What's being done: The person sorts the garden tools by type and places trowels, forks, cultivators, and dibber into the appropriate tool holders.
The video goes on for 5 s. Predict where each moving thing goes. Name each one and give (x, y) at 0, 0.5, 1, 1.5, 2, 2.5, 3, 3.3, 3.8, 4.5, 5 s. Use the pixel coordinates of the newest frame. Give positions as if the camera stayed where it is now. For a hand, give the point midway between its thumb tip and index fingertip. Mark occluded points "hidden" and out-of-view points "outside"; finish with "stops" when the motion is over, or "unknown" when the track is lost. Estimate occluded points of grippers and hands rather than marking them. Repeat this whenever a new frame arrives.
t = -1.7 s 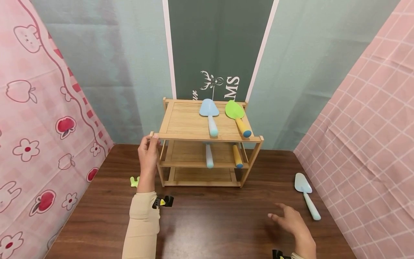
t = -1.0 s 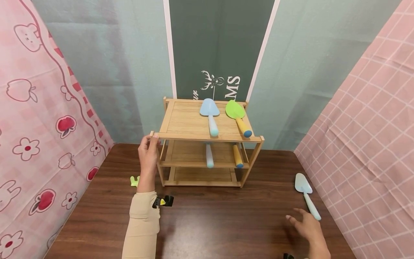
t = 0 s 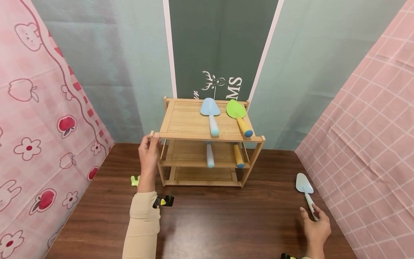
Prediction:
pale gray-blue trowel with teal-tipped handle: (307, 195) (307, 195) (307, 195) (307, 195) (307, 195) (308, 198) (311, 201) (310, 200) (306, 196) (301, 181) (296, 171)
right hand: (316, 210) (323, 212) (326, 214) (324, 215) (321, 215) (325, 214) (326, 213) (325, 213) (322, 209) (318, 197) (314, 189)

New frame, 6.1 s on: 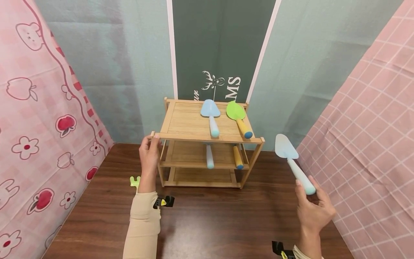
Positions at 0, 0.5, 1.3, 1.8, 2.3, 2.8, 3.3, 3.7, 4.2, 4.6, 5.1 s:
pale gray-blue trowel with teal-tipped handle: (291, 163) (288, 158) (277, 149) (265, 142) (256, 136) (242, 134) (232, 130) (218, 130) (202, 125) (194, 122) (188, 119)
right hand: (312, 182) (310, 177) (300, 167) (287, 159) (279, 153) (262, 148) (250, 145) (238, 141) (218, 137) (204, 130) (194, 125)

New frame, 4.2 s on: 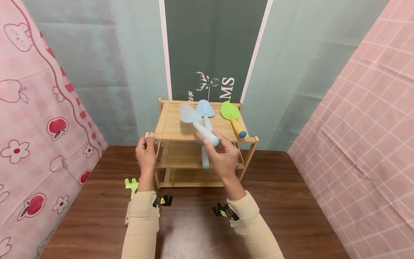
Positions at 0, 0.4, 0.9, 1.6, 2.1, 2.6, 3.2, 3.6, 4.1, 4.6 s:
pale gray-blue trowel with teal-tipped handle: (197, 125) (189, 122) (183, 120) (180, 118) (177, 117) stops
right hand: (213, 136) (199, 130) (189, 125) (182, 124) (174, 128) (173, 129) (182, 130) (185, 144) (202, 150) (222, 154)

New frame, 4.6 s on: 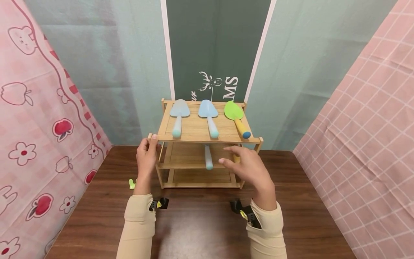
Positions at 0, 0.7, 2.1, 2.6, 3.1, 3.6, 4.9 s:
left hand: (158, 141) (158, 140) (157, 141) (157, 143) (155, 144) (156, 155) (147, 185)
right hand: (226, 156) (259, 151) (261, 138) stops

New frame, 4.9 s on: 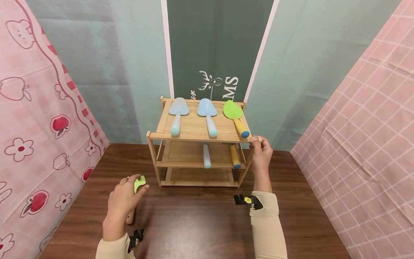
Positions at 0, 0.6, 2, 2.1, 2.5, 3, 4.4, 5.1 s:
green hand rake with wooden handle: (136, 187) (136, 187) (136, 187) (136, 187) (136, 187) (131, 198) (131, 197) (129, 193)
left hand: (145, 183) (142, 193) (130, 210) (131, 210) (131, 213) (132, 217) (125, 213) (124, 209)

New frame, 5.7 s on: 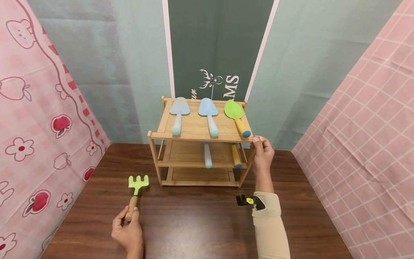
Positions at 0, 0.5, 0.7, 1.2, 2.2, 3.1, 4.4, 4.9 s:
green hand rake with wooden handle: (135, 195) (139, 194) (141, 194) (147, 194) (168, 181) (172, 158) (176, 150) (178, 151)
left hand: (132, 211) (138, 215) (140, 216) (147, 218) (170, 202) (172, 175) (179, 157) (180, 158)

